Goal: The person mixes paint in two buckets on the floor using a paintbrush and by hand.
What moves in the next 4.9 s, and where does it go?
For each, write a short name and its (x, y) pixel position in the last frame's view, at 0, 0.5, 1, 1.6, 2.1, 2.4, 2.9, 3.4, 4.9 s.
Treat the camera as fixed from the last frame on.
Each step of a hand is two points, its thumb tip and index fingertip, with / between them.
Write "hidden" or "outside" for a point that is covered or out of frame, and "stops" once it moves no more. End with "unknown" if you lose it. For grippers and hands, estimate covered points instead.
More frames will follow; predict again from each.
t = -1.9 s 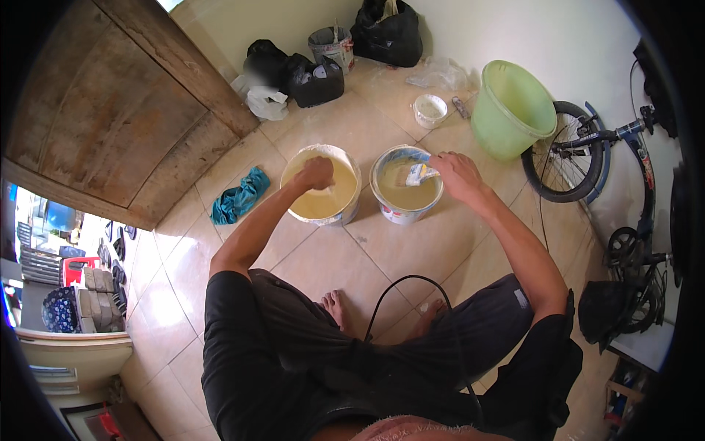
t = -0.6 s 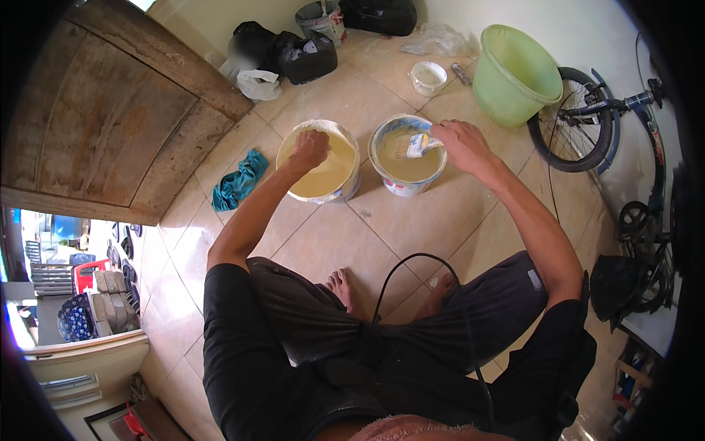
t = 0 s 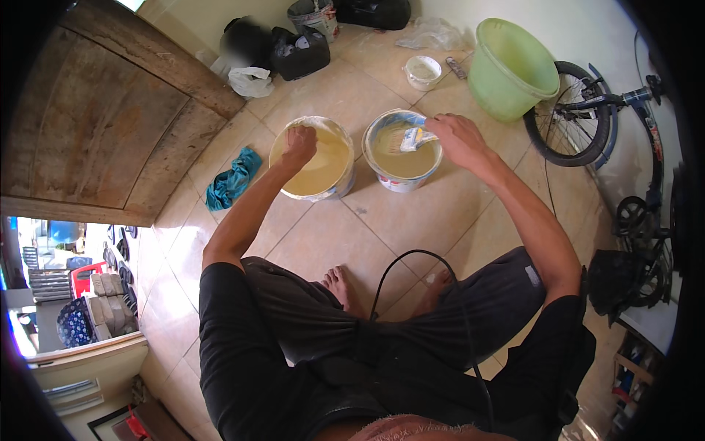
paintbrush with blue and yellow handle: (415, 139) (418, 140) (417, 139) (424, 139) (427, 128) (446, 111) (425, 116) (424, 116) (419, 120)
paint-covered stirring stick: hidden (327, 139) (327, 145) (331, 148) (334, 149) (324, 170) hidden hidden hidden
left hand: (314, 139)/(310, 140) (317, 138)/(311, 136) (320, 138)/(317, 137) (319, 137)/(317, 134) (321, 137)/(320, 136) (315, 152)/(313, 148) (313, 157)/(312, 155) (308, 156)/(306, 155) (308, 142)/(300, 146)
right hand: (438, 132)/(434, 129) (442, 133)/(434, 127) (445, 133)/(437, 129) (450, 137)/(440, 128) (456, 131)/(450, 121) (462, 130)/(462, 122) (442, 133)/(443, 123) (440, 135)/(441, 120) (313, 149)/(310, 142)

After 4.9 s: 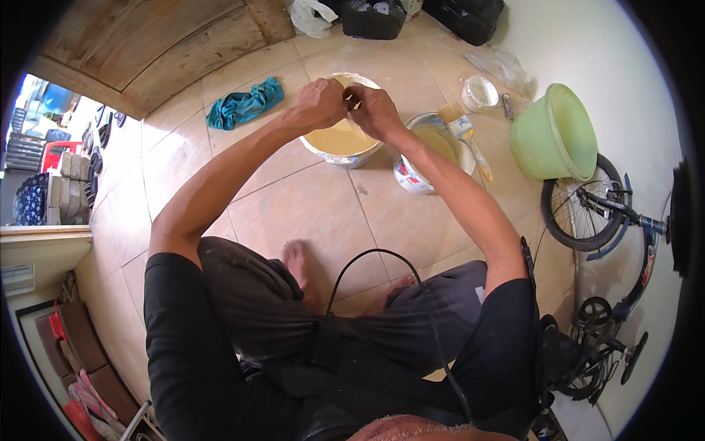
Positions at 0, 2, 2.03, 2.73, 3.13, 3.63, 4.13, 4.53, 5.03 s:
large white bucket of yellow paint: (343, 125) (343, 125) (343, 125) (343, 125) (343, 125) (335, 140) (344, 149) (332, 147) (306, 158)
teal cloth rag: (245, 105) (245, 105) (245, 105) (260, 107) (268, 174) stops
left hand: (346, 100)/(334, 101) (273, 64)/(301, 79) (277, 68)/(298, 82) (253, 119)/(246, 126) (286, 130)/(278, 135) (321, 102)/(315, 108) (314, 108)/(306, 115) (309, 114)/(305, 125) (317, 113)/(308, 121)
right hand: (346, 110)/(347, 101) (350, 134)/(350, 134) (350, 134)/(350, 134) (361, 143)/(362, 142) (336, 155)/(332, 152) (338, 140)/(338, 136) (336, 141)/(336, 134) (344, 151)/(347, 150) (359, 154)/(357, 156)

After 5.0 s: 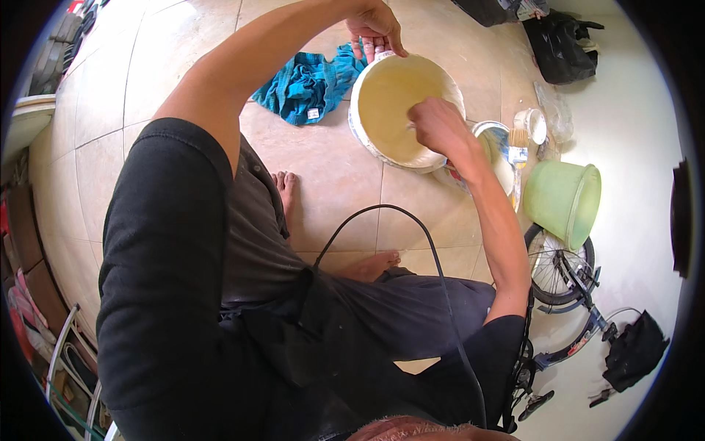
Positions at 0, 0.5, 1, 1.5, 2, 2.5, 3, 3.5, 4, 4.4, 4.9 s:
large white bucket of yellow paint: (407, 111) (417, 109) (417, 112) (421, 114) (417, 112) (419, 114) (418, 114) (420, 114) (420, 114) (415, 112) (414, 112)
paint-covered stirring stick: (410, 128) (384, 116) hidden hidden hidden hidden hidden hidden hidden hidden hidden
right hand: (425, 122)/(422, 122) (402, 118)/(401, 117) (397, 112)/(399, 109) (399, 114)/(398, 107) (401, 111)/(401, 108) (407, 109)/(408, 110) (408, 109)/(410, 108) (419, 104)/(420, 104) (412, 105)/(413, 103) (408, 112)/(407, 112) (414, 102)/(412, 100)

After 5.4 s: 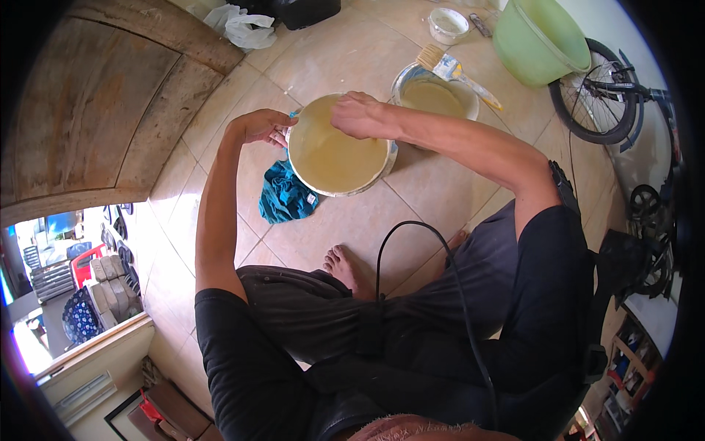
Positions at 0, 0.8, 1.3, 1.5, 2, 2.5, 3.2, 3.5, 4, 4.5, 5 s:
right hand: (351, 130)/(348, 129) (346, 149)/(346, 146) (356, 144)/(354, 143) (345, 133)/(341, 131) (342, 134)/(343, 130) (332, 142)/(329, 136) (353, 142)/(352, 139) (344, 141)/(341, 140) (342, 143)/(339, 141) (345, 145)/(344, 142) (339, 145)/(340, 141)

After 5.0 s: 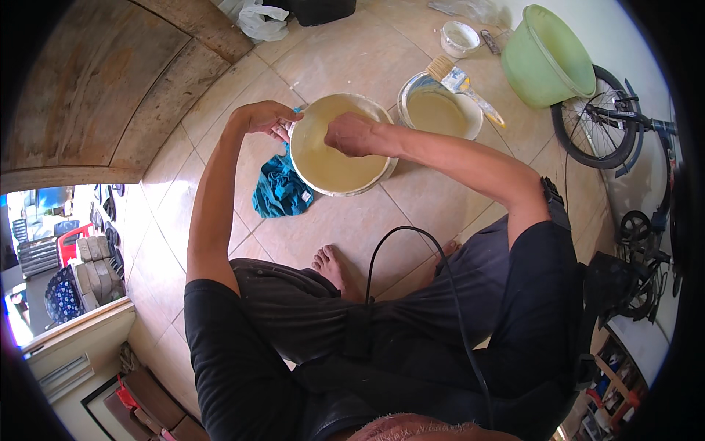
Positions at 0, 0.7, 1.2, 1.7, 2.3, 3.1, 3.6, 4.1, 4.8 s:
right hand: (339, 145)/(340, 142) (352, 133)/(352, 134) (369, 131)/(364, 132) (360, 129)/(364, 127) (366, 125)/(363, 127) (335, 142)/(335, 142) (336, 142)/(336, 143) (334, 140)/(334, 141) (350, 145)/(348, 147)

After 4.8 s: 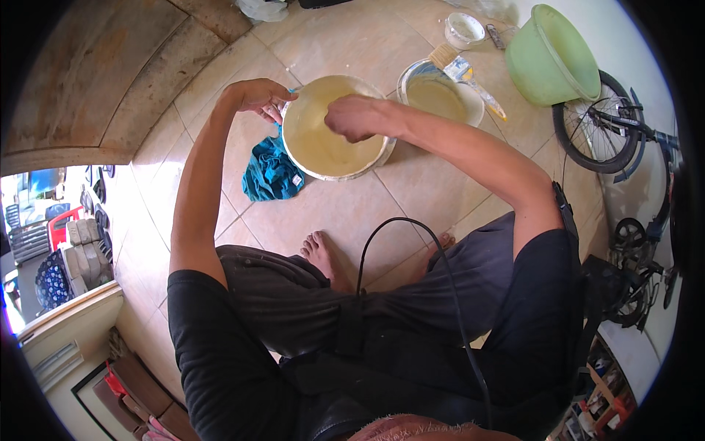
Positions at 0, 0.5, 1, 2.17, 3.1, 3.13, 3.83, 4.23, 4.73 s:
paint-covered stirring stick: hidden (350, 138) (331, 137) hidden hidden hidden hidden hidden hidden
right hand: (347, 128)/(345, 130) (360, 122)/(358, 123) (336, 125)/(335, 123) (346, 123)/(345, 123) (332, 133)/(333, 134) (336, 135)/(338, 135) (344, 114)/(345, 114) (344, 127)/(343, 125) (346, 133)/(343, 131)

